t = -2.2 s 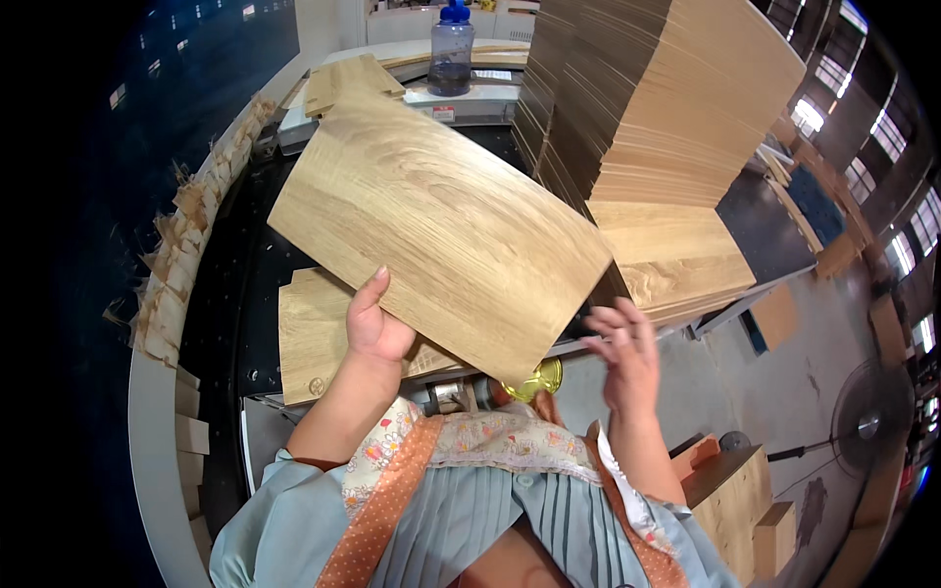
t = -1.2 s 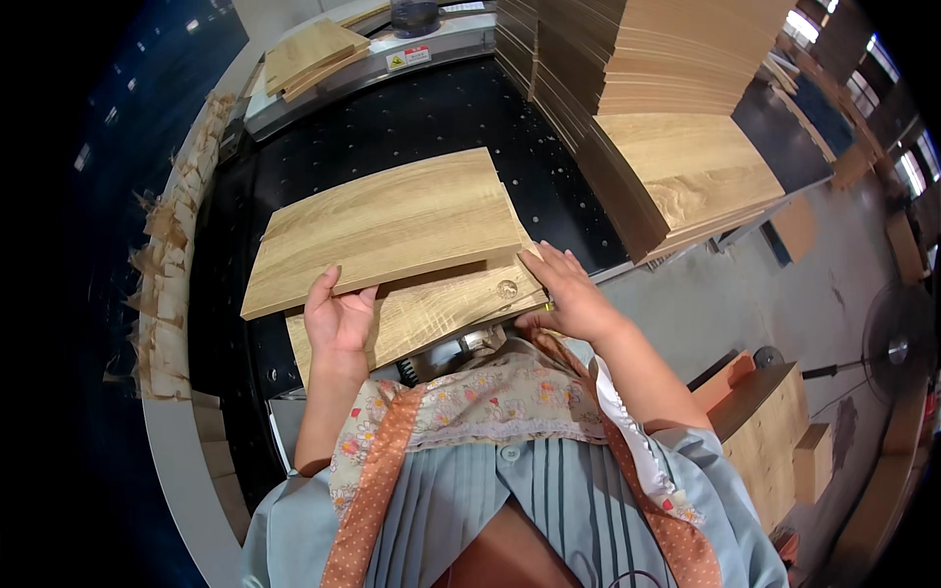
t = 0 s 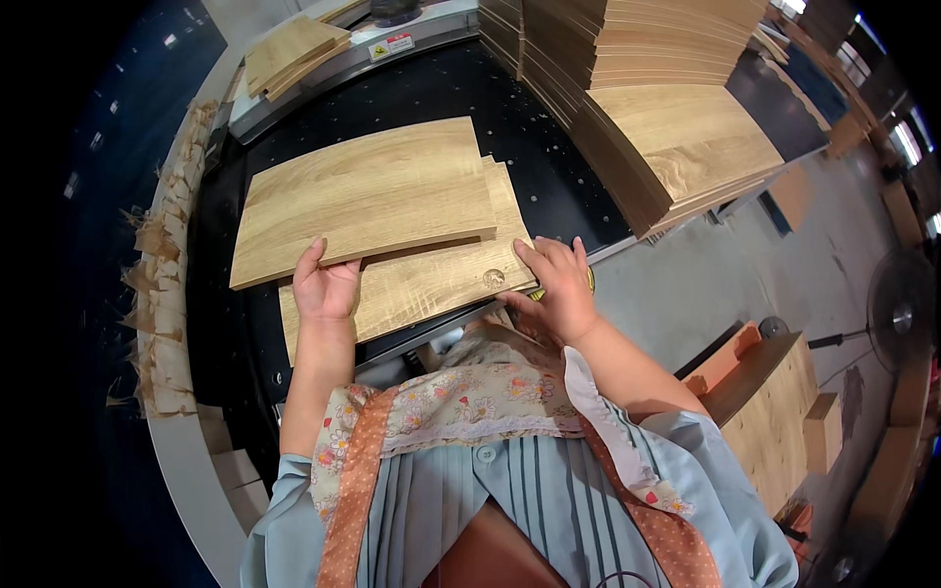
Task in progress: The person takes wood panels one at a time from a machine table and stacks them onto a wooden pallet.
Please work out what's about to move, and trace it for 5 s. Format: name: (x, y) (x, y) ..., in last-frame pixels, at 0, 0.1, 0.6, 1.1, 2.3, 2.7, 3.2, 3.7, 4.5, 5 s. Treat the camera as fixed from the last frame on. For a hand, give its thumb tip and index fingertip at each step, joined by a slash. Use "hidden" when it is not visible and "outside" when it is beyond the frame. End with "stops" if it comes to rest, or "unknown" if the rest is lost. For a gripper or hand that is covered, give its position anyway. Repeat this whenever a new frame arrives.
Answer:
plain wood panel: (362, 197) (362, 197) (352, 193) (343, 188) (364, 192) (366, 194) (369, 189) (375, 186) (371, 194) (372, 203)
left hand: (318, 239)/(321, 217) (319, 238)/(323, 217) (297, 230)/(309, 217) (283, 222)/(296, 208) (306, 225)/(318, 209) (309, 228)/(321, 213) (308, 222)/(322, 206) (312, 217)/(323, 203) (308, 225)/(321, 210) (329, 244)/(339, 219)
right hand: (505, 299)/(520, 245) (504, 300)/(518, 247) (493, 287)/(502, 232) (480, 294)/(487, 228) (489, 261)/(505, 220) (492, 282)/(507, 221) (492, 279)/(504, 218) (495, 290)/(507, 218) (495, 290)/(509, 221) (518, 298)/(526, 229)

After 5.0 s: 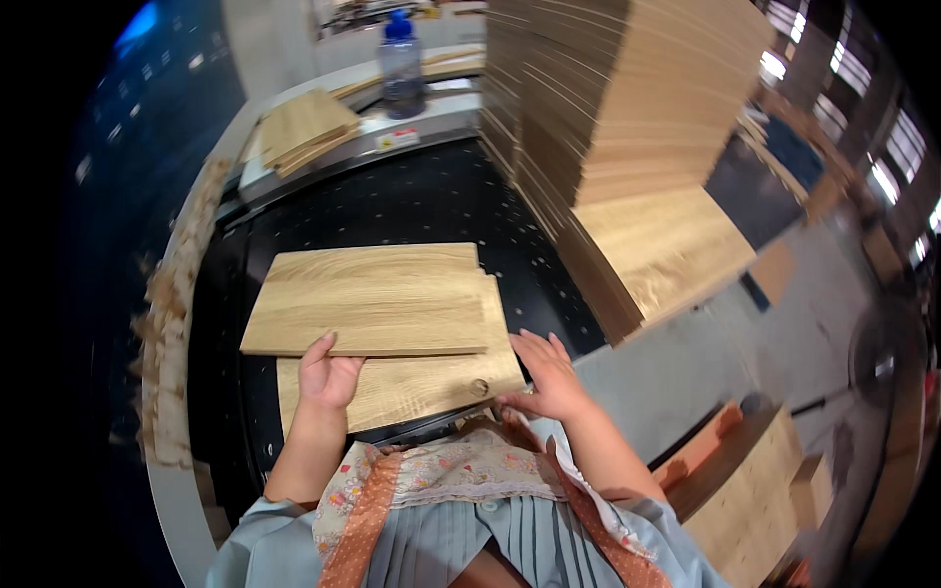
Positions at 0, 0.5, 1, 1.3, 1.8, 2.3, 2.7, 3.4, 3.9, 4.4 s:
right hand: (501, 400)/(511, 338) (515, 344)/(527, 307) (522, 310)/(526, 300) (522, 308)/(523, 303) (499, 321)/(504, 316) (499, 326)/(500, 320) (498, 325)/(499, 321) (502, 323)/(503, 318) (468, 209)/(469, 188) (460, 219)/(460, 210)

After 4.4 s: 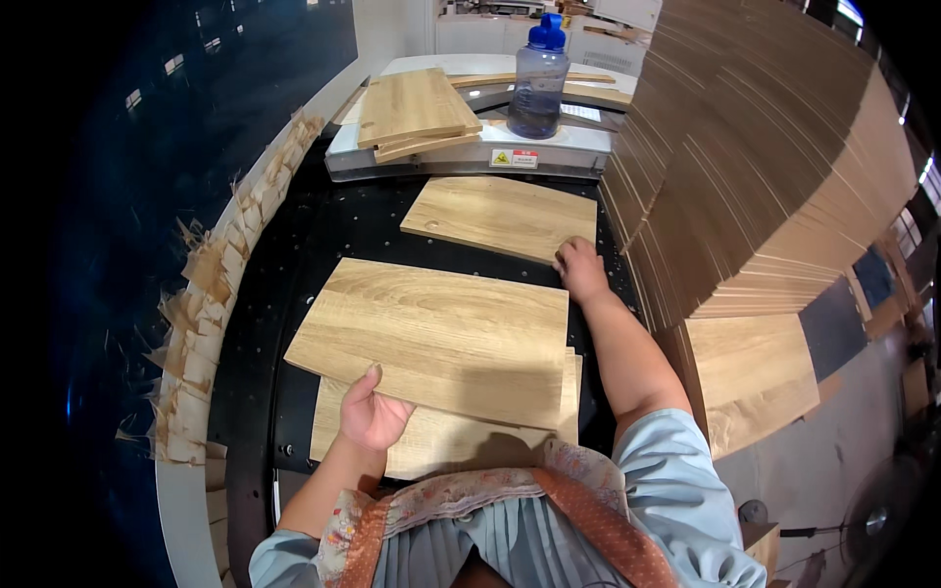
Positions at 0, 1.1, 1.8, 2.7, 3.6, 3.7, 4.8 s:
plain wood panel: (437, 338) (414, 242) (415, 234) (376, 207) (374, 209) (380, 208) hidden
small stack of drilled wood panels: (445, 444) hidden hidden hidden hidden hidden (452, 463)
wood panel with hinge holes: (500, 215) (472, 397) (472, 397) (472, 397) (472, 397) (472, 397) (452, 386)
left hand: (373, 366)/(395, 339) (388, 244)/(400, 245) (452, 275)/(452, 256) (428, 234)/(413, 204) (412, 228)/(404, 197) (416, 230)/(408, 197) (341, 465)/(320, 394)
right hand: (558, 265)/(560, 256) (623, 440)/(628, 436) (619, 432)/(622, 428) (622, 426)/(641, 409) (609, 418)/(630, 408) (609, 421)/(632, 409) (551, 482)/(580, 415)

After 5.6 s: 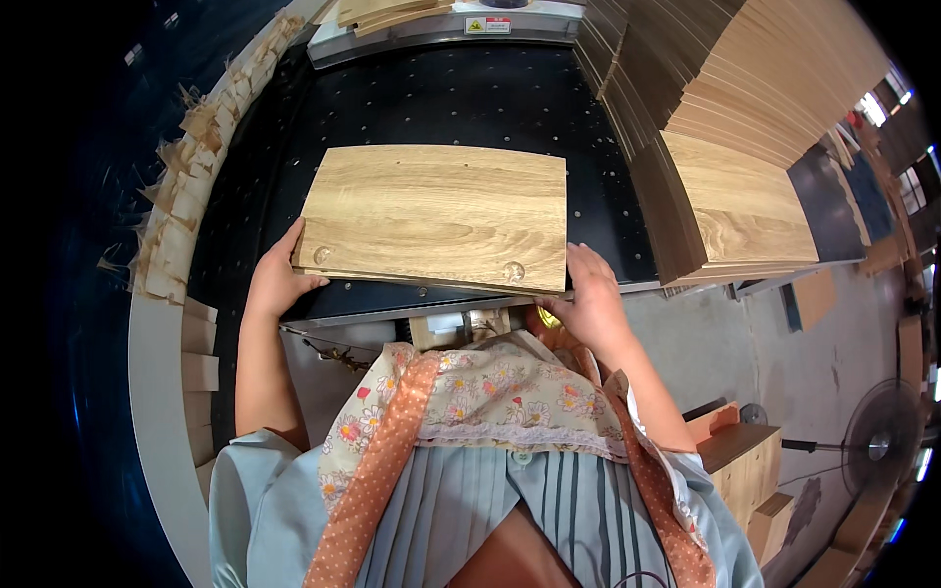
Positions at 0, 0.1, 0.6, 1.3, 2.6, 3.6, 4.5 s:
left hand: (317, 287)/(303, 222) (317, 286)/(303, 220) (303, 282)/(302, 223) (312, 285)/(311, 211) (306, 272)/(303, 204) (302, 213)/(300, 209) (293, 218)/(304, 203)
right hand: (547, 302)/(567, 248) (544, 301)/(563, 255) (556, 295)/(563, 259) (549, 309)/(569, 277) (540, 308)/(558, 289) (518, 296)/(529, 274) (520, 251)/(554, 214)

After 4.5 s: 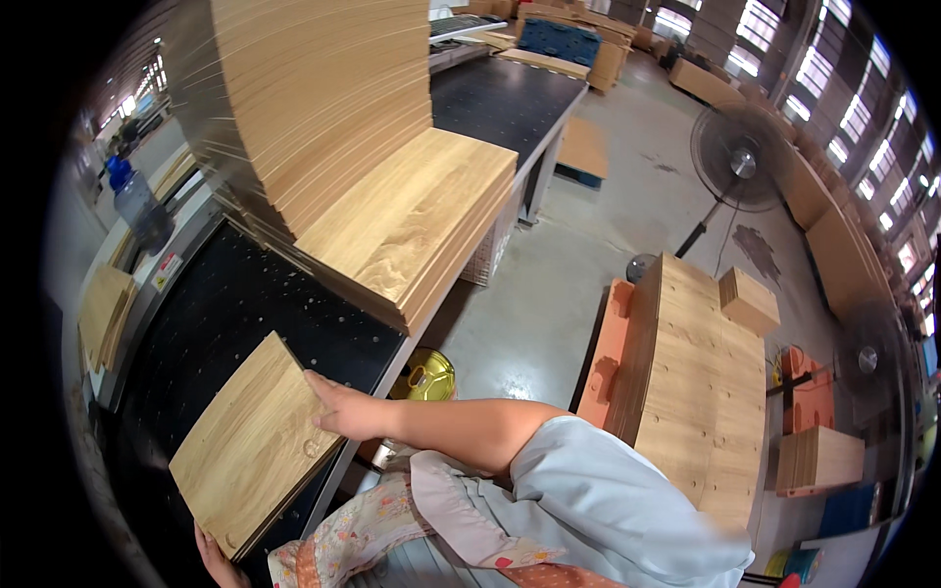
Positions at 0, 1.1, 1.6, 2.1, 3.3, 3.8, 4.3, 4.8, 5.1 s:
left hand: (205, 532)/(200, 514) (250, 553)/(213, 528) (251, 549)/(216, 528) (249, 546)/(218, 532) (252, 547)/(234, 539) (251, 547)/(235, 542) (250, 550)/(234, 540) (251, 551)/(232, 541) (235, 546)/(206, 525)
right hand: (315, 422)/(310, 370) (369, 439)/(339, 384) (366, 423)/(345, 391) (368, 423)/(358, 404) (370, 417)/(367, 398) (373, 413)/(372, 395) (369, 421)/(372, 397) (372, 420)/(374, 397) (359, 404)/(349, 379)

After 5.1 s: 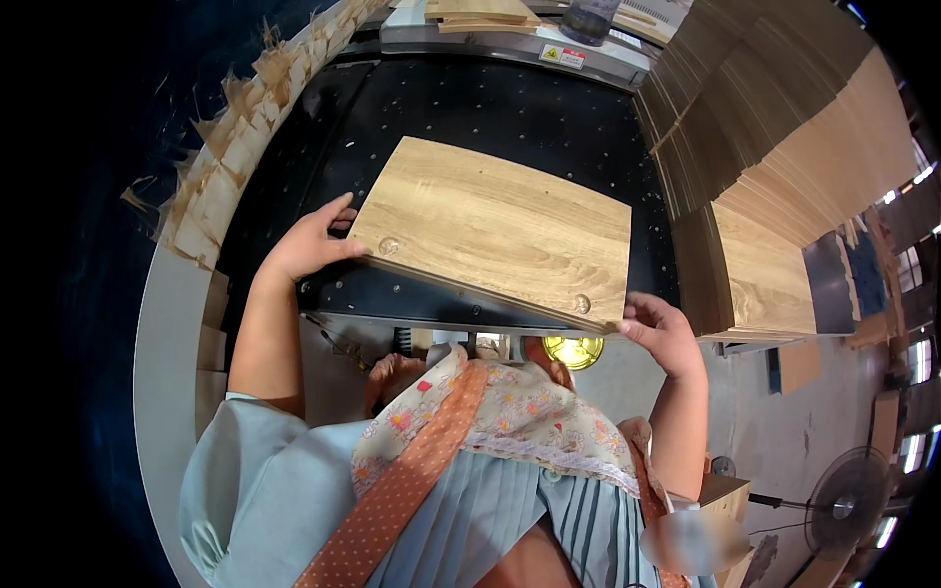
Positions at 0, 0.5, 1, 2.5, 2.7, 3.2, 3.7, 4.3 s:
wood panel with hinge holes: hidden hidden hidden (570, 95) (570, 95) (556, 89) (552, 90) (534, 154)
left hand: (361, 244)/(356, 201) (379, 216)/(376, 191) (372, 212)/(375, 191) (360, 252)/(363, 210) (361, 198)/(355, 163) (481, 114)/(485, 96) (475, 111)/(475, 108) (433, 183)/(429, 175)
right hand: (620, 325)/(623, 300) (604, 290)/(618, 267) (599, 285)/(612, 265) (601, 328)/(610, 312) (616, 316)/(621, 299) (637, 285)/(647, 277) (635, 283)/(643, 275) (646, 185)/(646, 190)

